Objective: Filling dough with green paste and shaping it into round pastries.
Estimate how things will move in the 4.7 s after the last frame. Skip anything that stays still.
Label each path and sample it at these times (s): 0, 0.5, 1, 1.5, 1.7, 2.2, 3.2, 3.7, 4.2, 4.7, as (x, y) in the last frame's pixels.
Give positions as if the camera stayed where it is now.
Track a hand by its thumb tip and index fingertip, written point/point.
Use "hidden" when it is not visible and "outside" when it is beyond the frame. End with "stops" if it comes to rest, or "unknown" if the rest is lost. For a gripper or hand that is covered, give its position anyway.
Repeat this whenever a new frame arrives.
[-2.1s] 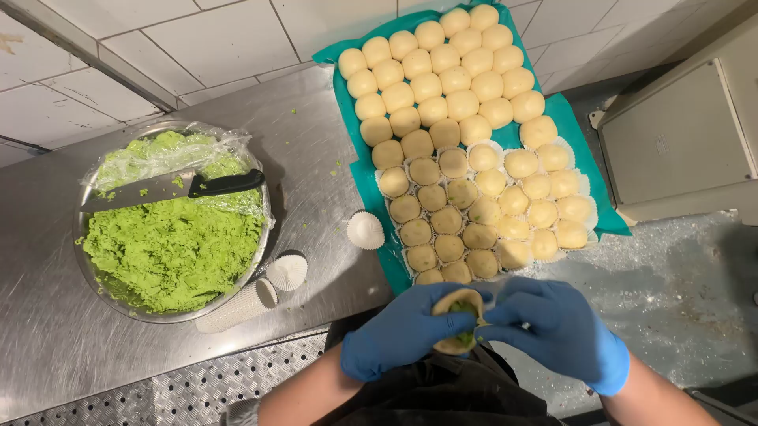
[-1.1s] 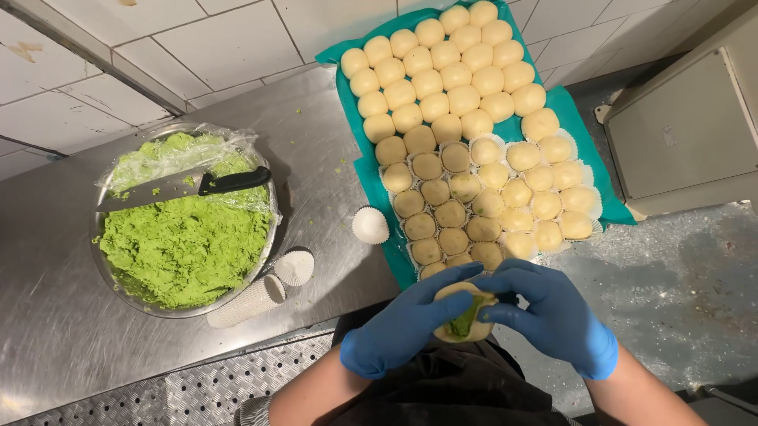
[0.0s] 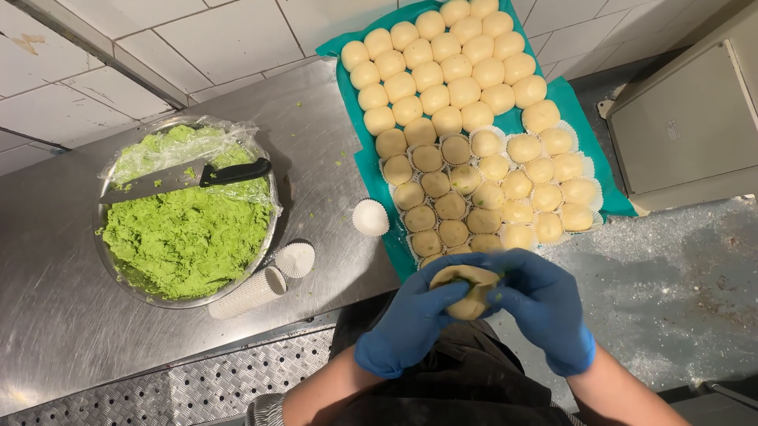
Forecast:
dough ball with green filling: (465, 291) (463, 316) (461, 308) (456, 292) (459, 303) (450, 341) (457, 325) (451, 298) (457, 274) (461, 254)
left hand: (458, 286)/(482, 261) (460, 294)/(482, 272) (461, 299)/(481, 287) (450, 286)/(467, 258) (448, 285)/(465, 264) (422, 257)/(484, 262) (422, 264)/(487, 250) (461, 287)/(473, 280) unknown
right hand: (492, 293)/(490, 268) (480, 325)/(479, 294) (471, 334)/(475, 317) (476, 304)/(480, 293) (477, 334)/(476, 314) (449, 362)/(447, 321) (457, 324)/(477, 318) (653, 280)/(577, 251) (538, 243)/(517, 240) (462, 257)/(470, 240)

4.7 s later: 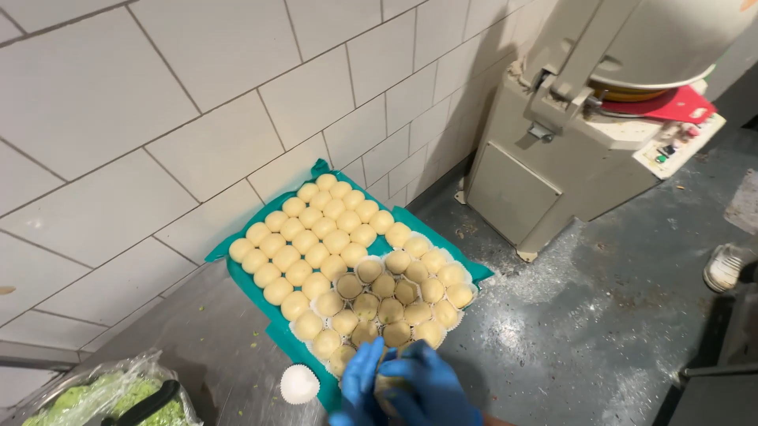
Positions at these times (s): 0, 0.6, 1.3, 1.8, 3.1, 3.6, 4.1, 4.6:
dough ball with green filling: (390, 389) outside outside (343, 411) hidden outside outside (460, 409)
small stack of white paper liners: (300, 383) (300, 383) (300, 383) (300, 383) (300, 383) (300, 383) (300, 383) (330, 392)
left hand: (348, 409)/(390, 379) (351, 385)/(398, 360) (429, 423)/(426, 401) (319, 386)/(344, 371) (300, 416)/(366, 352) outside/(362, 373) outside/(333, 357) (318, 384)/(310, 380)
right hand: (389, 393)/(387, 373) outside (438, 389)/(426, 365) (503, 329)/(477, 326) outside outside outside (452, 373)/(442, 390)

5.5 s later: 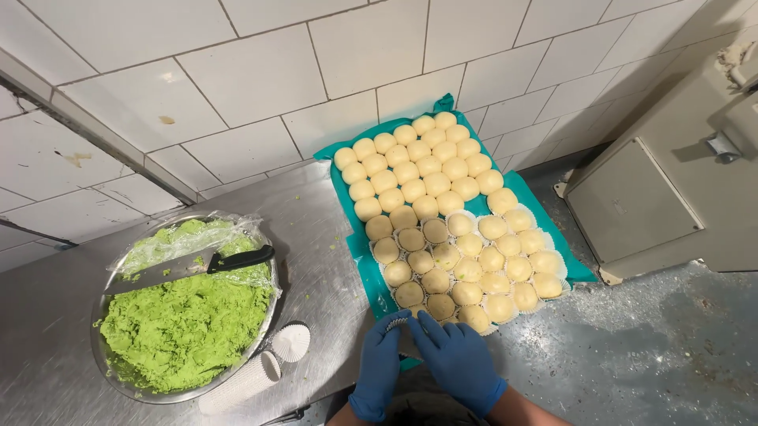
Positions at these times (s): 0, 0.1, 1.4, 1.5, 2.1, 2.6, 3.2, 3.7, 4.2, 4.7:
dough ball with green filling: hidden hidden hidden hidden (446, 319) (480, 315) (463, 321) (448, 298) (478, 206) (476, 204)
small stack of white paper liners: (403, 331) (404, 331) (408, 356) (403, 362) (358, 337) (325, 319) stops
single white paper liner: hidden hidden hidden hidden (425, 308) (427, 310) (448, 300) (459, 283) (471, 208) (474, 201)
left hand: (394, 327)/(409, 313) (395, 327)/(410, 314) (400, 342)/(416, 329) (402, 346)/(417, 330) (359, 306)/(346, 280) (412, 298)/(421, 287) (435, 306)/(453, 293) (443, 313)/(430, 275) (374, 324)/(373, 297) (365, 326)/(364, 302)
right hand: (427, 351)/(414, 318) (429, 353)/(414, 321) (414, 343)/(421, 341) (416, 356)/(413, 347) (440, 297)/(441, 299) (480, 288)/(466, 283) (473, 326)/(469, 297) (456, 300)/(455, 267) (478, 204)/(485, 182) (445, 219)/(443, 204)

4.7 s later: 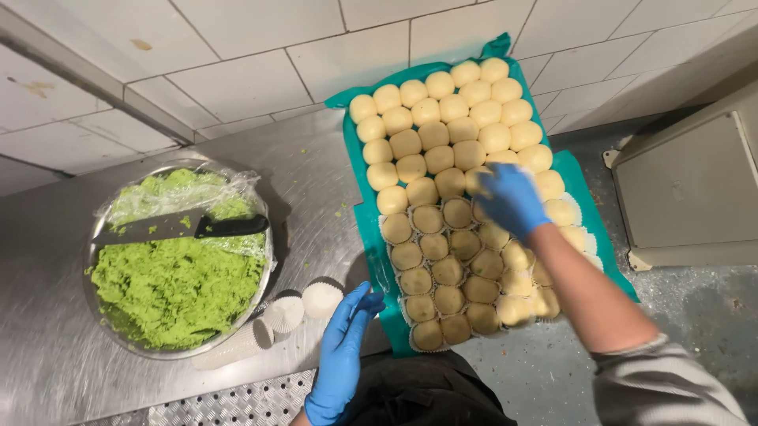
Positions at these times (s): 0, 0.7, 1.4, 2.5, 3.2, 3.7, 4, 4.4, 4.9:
pale dough piece: (392, 200) (390, 201) (408, 240) (608, 353) (463, 328) (467, 342) (481, 342) (484, 357) (480, 366)
left hand: (363, 315)/(366, 286) (333, 336)/(339, 312) (400, 262)/(383, 234) (400, 200)/(406, 199) (460, 325)/(472, 283) (454, 345)/(463, 313) (458, 350)/(465, 322) (464, 365)/(468, 341) (456, 377)/(458, 353)
right hand: (474, 200)/(476, 182) (385, 199)/(397, 190) (403, 257)/(415, 237) (618, 366)/(635, 368) (502, 359)/(507, 348) (491, 336)/(499, 294) (492, 342)/(492, 313) (494, 342)/(488, 324) (479, 361)/(478, 343)

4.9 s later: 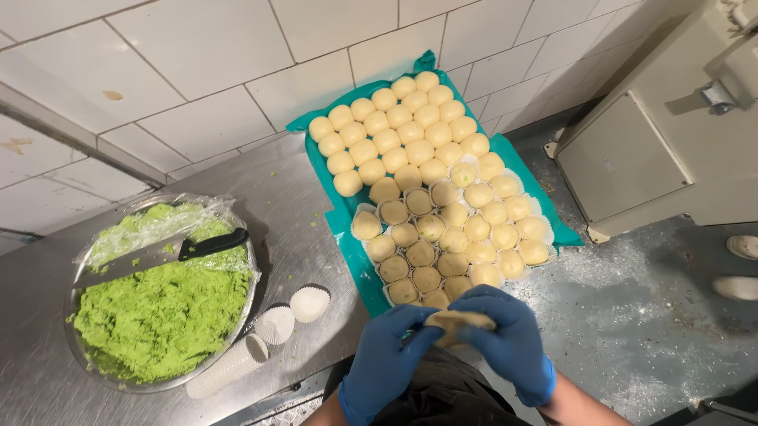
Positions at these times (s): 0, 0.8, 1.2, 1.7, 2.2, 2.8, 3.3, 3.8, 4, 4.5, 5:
pale dough piece: (459, 324) (457, 321) (463, 330) (460, 330) (456, 330) (452, 340) (369, 375) (221, 407) outside outside outside
black-handled knife: (171, 251) (171, 251) (171, 251) (171, 251) (171, 251) (171, 251) (171, 251) (180, 262) (197, 255) (232, 261) (234, 280)
left hand: (440, 338)/(438, 318) (444, 340)/(437, 311) (445, 334)/(436, 309) (444, 332)/(440, 317) (444, 335)/(439, 328) (438, 346)/(426, 329) (331, 414)/(356, 307) (181, 419)/(213, 385) outside/(180, 418) outside/(141, 416) outside/(147, 414)
right hand: (460, 324)/(455, 308) (467, 318)/(465, 306) (467, 324)/(464, 314) (479, 324)/(473, 303) (464, 346)/(466, 291) (465, 342)/(460, 330) (398, 361)/(394, 350) (248, 258)/(215, 233) (255, 251)/(224, 238) (269, 256)/(261, 237) (261, 265)/(260, 254)

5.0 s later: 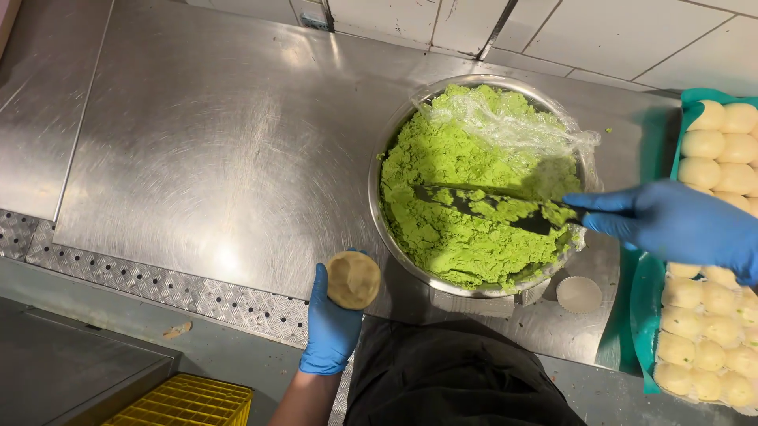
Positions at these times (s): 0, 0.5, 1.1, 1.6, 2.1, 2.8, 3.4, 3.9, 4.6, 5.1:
pale dough piece: (352, 279) (356, 276) (357, 271) (347, 273) (380, 246) (408, 263) (526, 290) (665, 376) outside outside
black-handled knife: (521, 209) (505, 219) (514, 161) stops
left hand: (318, 270)/(345, 255) (320, 267)/(346, 250) (318, 264)/(348, 245) (309, 264)/(340, 247) (345, 232)/(382, 216) (399, 251)/(408, 228) (545, 295)/(551, 268) (708, 386)/(708, 377) outside outside
right hand: (592, 229)/(574, 207) (586, 269)/(557, 226) (432, 232)/(421, 207) (396, 227)/(384, 216) (401, 262)/(393, 233) (472, 272)/(439, 261) (564, 306)/(566, 292) (689, 385)/(688, 375) (739, 420)/(736, 417) outside

